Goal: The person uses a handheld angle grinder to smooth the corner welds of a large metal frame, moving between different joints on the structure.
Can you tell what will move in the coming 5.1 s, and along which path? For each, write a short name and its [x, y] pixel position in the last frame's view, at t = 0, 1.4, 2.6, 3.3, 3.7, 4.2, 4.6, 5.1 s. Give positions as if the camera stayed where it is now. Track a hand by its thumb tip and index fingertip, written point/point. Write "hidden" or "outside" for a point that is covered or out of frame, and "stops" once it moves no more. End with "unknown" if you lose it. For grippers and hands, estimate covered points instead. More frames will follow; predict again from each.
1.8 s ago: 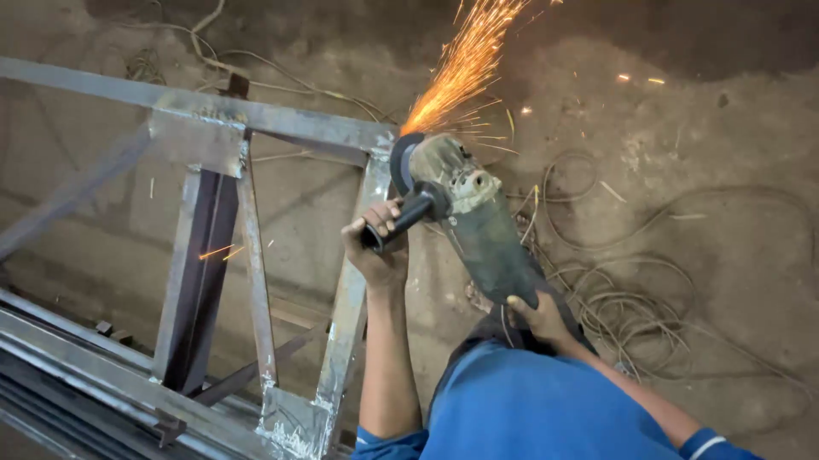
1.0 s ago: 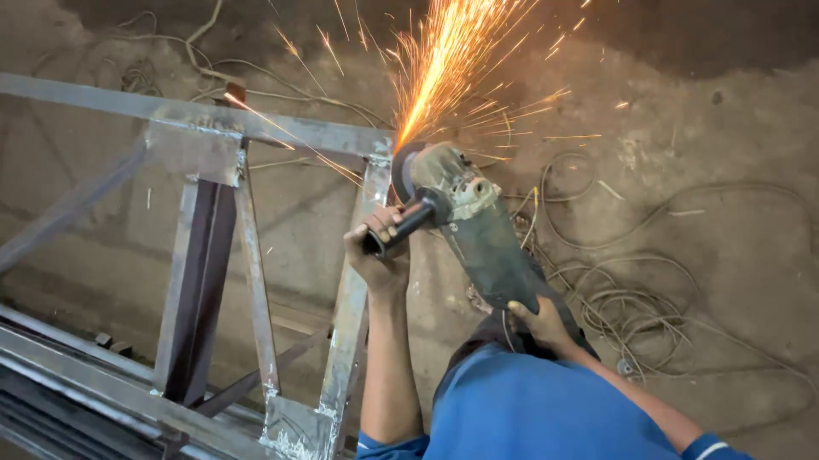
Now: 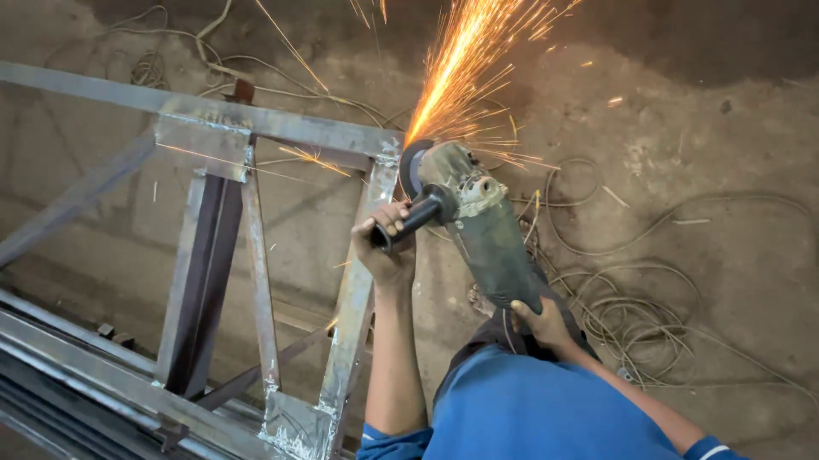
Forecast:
gray-green angle grinder: [481, 225] [482, 223] [480, 218] [484, 216] [483, 221] [483, 222] [488, 207] [476, 211]
left hand: [365, 221]/[388, 234] [376, 216]/[397, 226] [388, 202]/[412, 218] [388, 197]/[414, 208] [385, 210]/[410, 223] [387, 199]/[413, 210] [392, 184]/[418, 196] [384, 175]/[407, 185]
right hand: [514, 304]/[516, 316] [518, 302]/[515, 311] [524, 294]/[516, 308] [537, 284]/[525, 291] [532, 292]/[523, 295] [529, 288]/[517, 299] [532, 279]/[519, 276] [506, 284]/[496, 285]

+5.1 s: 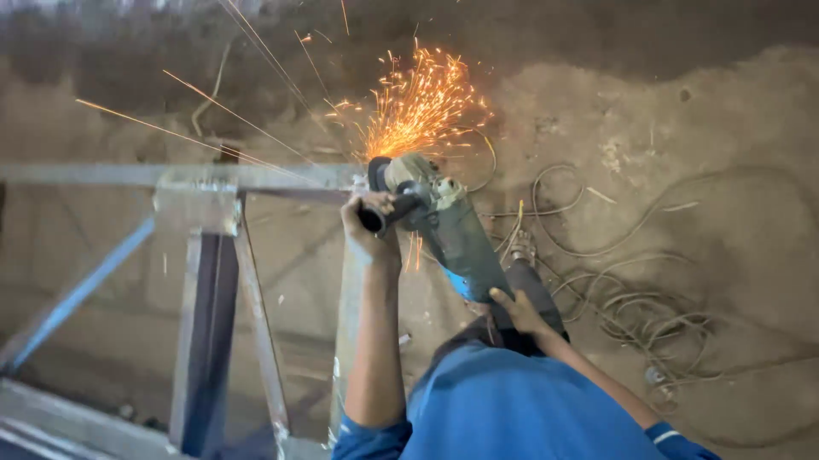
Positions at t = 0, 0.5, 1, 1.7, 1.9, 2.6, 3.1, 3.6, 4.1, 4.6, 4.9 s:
gray-green angle grinder: [449, 224] [452, 227] [452, 235] [451, 231] [450, 230] [448, 225] [450, 236] stops
left hand: [352, 201]/[374, 206] [348, 209]/[370, 218] [346, 225]/[366, 232] [351, 206]/[371, 213] [354, 201]/[373, 209] [345, 205]/[370, 214] [352, 220]/[373, 229] [353, 233]/[378, 244] [352, 233]/[377, 242] [348, 231]/[372, 241] [351, 226]/[377, 236]
right hand: [496, 292]/[488, 295] [495, 300]/[489, 307] [495, 305]/[493, 316] [485, 301]/[482, 320] [484, 300]/[479, 320] [484, 300]/[479, 318] [494, 308]/[488, 321] [495, 313]/[489, 329] [498, 311]/[495, 329] [503, 309]/[498, 319] [504, 309]/[499, 317]

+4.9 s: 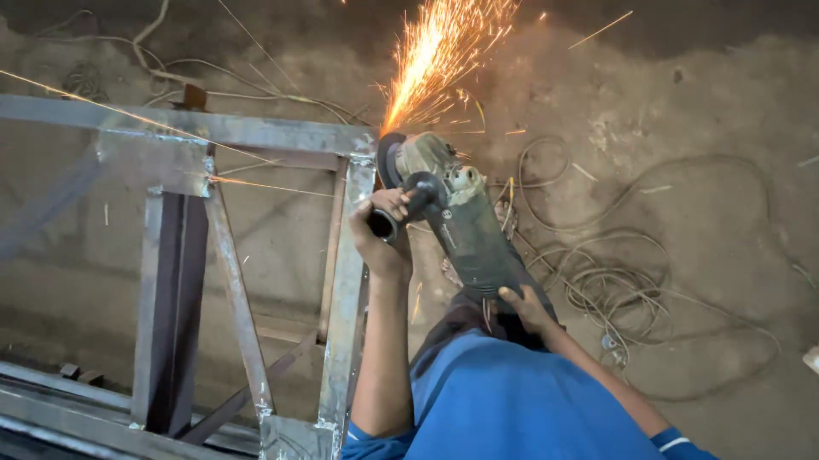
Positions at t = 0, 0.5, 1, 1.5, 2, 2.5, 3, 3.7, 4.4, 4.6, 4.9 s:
left hand: [361, 205]/[391, 219] [356, 203]/[388, 213] [356, 190]/[387, 202] [357, 190]/[387, 200] [362, 195]/[389, 205] [368, 210]/[396, 220] [366, 214]/[394, 221] [345, 215]/[371, 224] [338, 206]/[362, 210] stops
right hand: [502, 289]/[494, 296] [505, 283]/[497, 293] [505, 278]/[500, 292] [503, 282]/[497, 292] [501, 286]/[493, 297] [511, 288]/[503, 302] [500, 288]/[493, 304] [480, 311]/[473, 311] [482, 302]/[482, 306] [484, 298]/[483, 303] [489, 299]/[486, 299]

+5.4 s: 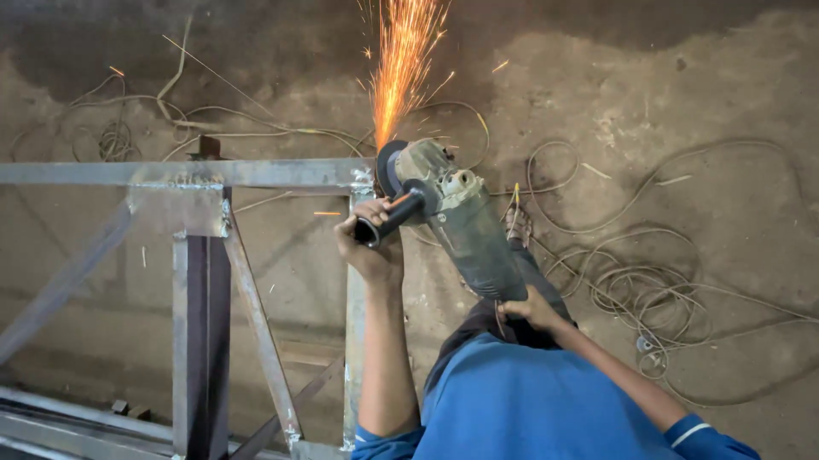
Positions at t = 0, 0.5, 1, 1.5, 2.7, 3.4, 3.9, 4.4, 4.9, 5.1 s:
gray-green angle grinder: [462, 218] [466, 218] [465, 218] [464, 222] [466, 237] [467, 225] [470, 213] [472, 209] stops
left hand: [348, 221]/[371, 225] [351, 220]/[370, 225] [364, 209]/[385, 211] [361, 215]/[384, 218] [356, 250]/[379, 250] [357, 232]/[381, 231] [359, 218]/[380, 219] [358, 213]/[382, 212] [359, 211]/[377, 211] [355, 217]/[378, 219]
right hand: [503, 307]/[501, 309] [508, 307]/[505, 309] [506, 305]/[502, 308] [507, 312]/[503, 313] [515, 319]/[510, 322] [519, 306]/[515, 307] [532, 293]/[529, 296] [532, 292]/[526, 283] [527, 297]/[523, 293] [528, 298]/[521, 294]

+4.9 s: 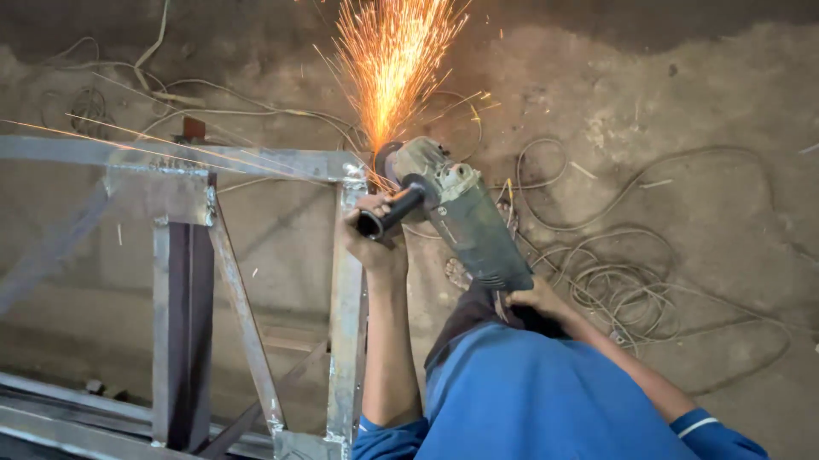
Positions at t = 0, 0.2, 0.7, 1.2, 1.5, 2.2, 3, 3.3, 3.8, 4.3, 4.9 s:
left hand: [350, 211]/[369, 212] [347, 218]/[370, 221] [349, 220]/[371, 222] [345, 230]/[368, 233] [338, 233]/[360, 236] [340, 235]/[361, 239] [342, 223]/[366, 227] [338, 228]/[361, 232] [340, 221]/[363, 226] [337, 232]/[359, 239] [339, 232]/[362, 237]
right hand: [511, 298]/[507, 294] [511, 300]/[505, 296] [510, 303]/[506, 302] [510, 307]/[505, 297] [512, 304]/[507, 298] [516, 302]/[515, 286] [512, 300]/[507, 294] [510, 304]/[507, 292] [504, 307]/[500, 305] [502, 313]/[499, 310] [499, 313]/[497, 310]

